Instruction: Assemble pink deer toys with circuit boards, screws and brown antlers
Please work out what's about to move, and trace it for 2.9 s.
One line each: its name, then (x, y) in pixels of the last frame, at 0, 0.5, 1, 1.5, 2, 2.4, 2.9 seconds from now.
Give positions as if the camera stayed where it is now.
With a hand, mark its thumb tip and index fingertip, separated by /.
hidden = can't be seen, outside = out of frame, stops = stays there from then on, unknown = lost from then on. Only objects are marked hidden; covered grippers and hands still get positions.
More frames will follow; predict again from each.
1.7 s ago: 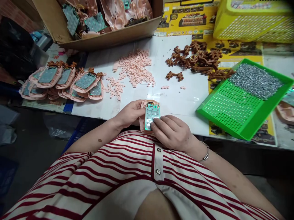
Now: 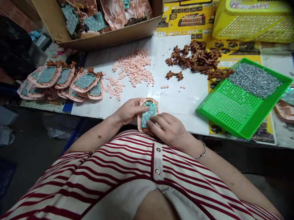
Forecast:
pink toy shell: (147, 115) (148, 115) (156, 111) (161, 112) (163, 115) stops
green circuit board: (149, 115) (148, 116) (157, 110) (161, 113) (164, 115) stops
left hand: (153, 109)/(154, 106) (155, 111)/(156, 105) (166, 115)/(166, 101) (172, 114)/(169, 104) (174, 118)/(170, 108) stops
right hand: (147, 128)/(148, 125) (143, 126)/(149, 103) (150, 122)/(160, 102) (168, 118)/(166, 101) (171, 100)/(169, 101) (169, 103)/(166, 102) (172, 105)/(168, 106)

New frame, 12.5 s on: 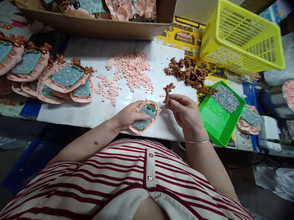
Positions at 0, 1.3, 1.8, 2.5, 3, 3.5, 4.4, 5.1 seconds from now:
brown antler piece: (168, 95) (158, 105) (159, 106) (158, 107) (158, 108) (157, 106) (156, 106) hidden
left hand: (154, 118)/(155, 110) (154, 121)/(155, 112) (156, 122)/(155, 114) (154, 124)/(155, 115) (155, 124)/(154, 115) (153, 122)/(155, 114) (154, 121)/(154, 112) unknown
right hand: (170, 101)/(170, 96) (163, 109)/(161, 106) (159, 104)/(161, 98) (158, 107)/(157, 99) (157, 108)/(158, 102) (162, 111)/(160, 106) (164, 105)/(158, 102) (158, 112)/(152, 109)

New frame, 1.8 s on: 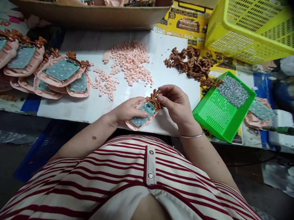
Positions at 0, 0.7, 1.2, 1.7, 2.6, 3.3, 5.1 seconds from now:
right hand: (156, 97)/(159, 91) (155, 100)/(155, 92) (153, 101)/(156, 96) (159, 105)/(158, 100) (161, 99)/(156, 96) (156, 106)/(151, 104) (155, 100)/(148, 101)

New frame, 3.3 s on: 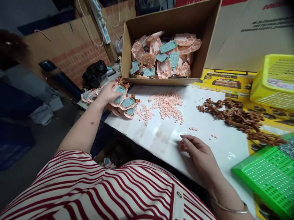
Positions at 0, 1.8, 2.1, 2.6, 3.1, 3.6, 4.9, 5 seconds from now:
pink toy shell: hidden hidden (188, 101) (181, 103) (183, 108) (183, 114) (203, 163) (203, 163)
green circuit board: hidden hidden (197, 133) (188, 128) (203, 136) hidden (217, 186) (217, 186)
small round black speaker: hidden hidden hidden hidden (191, 138) (205, 139) (211, 147) (211, 146)
right hand: (183, 138)/(180, 137) (183, 133)/(178, 133) (168, 140)/(169, 130) (172, 137)/(173, 128) (189, 143)/(185, 135) (209, 143)/(200, 134) (212, 152)/(209, 144) (212, 152)/(209, 144)

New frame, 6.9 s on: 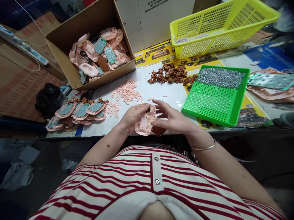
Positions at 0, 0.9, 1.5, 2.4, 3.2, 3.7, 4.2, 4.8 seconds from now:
green circuit board: (159, 130) (158, 103) (164, 107) (161, 112) (152, 108) (149, 109) (151, 110) (149, 117)
small round black speaker: (148, 109) (149, 115) (146, 115) (148, 115) (147, 114) (146, 114) (147, 115) (145, 112)
left hand: (153, 106)/(153, 110) (150, 112)/(154, 116) (154, 119)/(153, 116) (153, 119)/(151, 115) unknown
right hand: (152, 125)/(150, 103) (154, 102)/(161, 114) (160, 105)/(167, 93) (162, 116)/(156, 110) (152, 108)/(149, 109) (153, 109)/(149, 108) (155, 110)/(150, 109) (155, 122)/(149, 121)

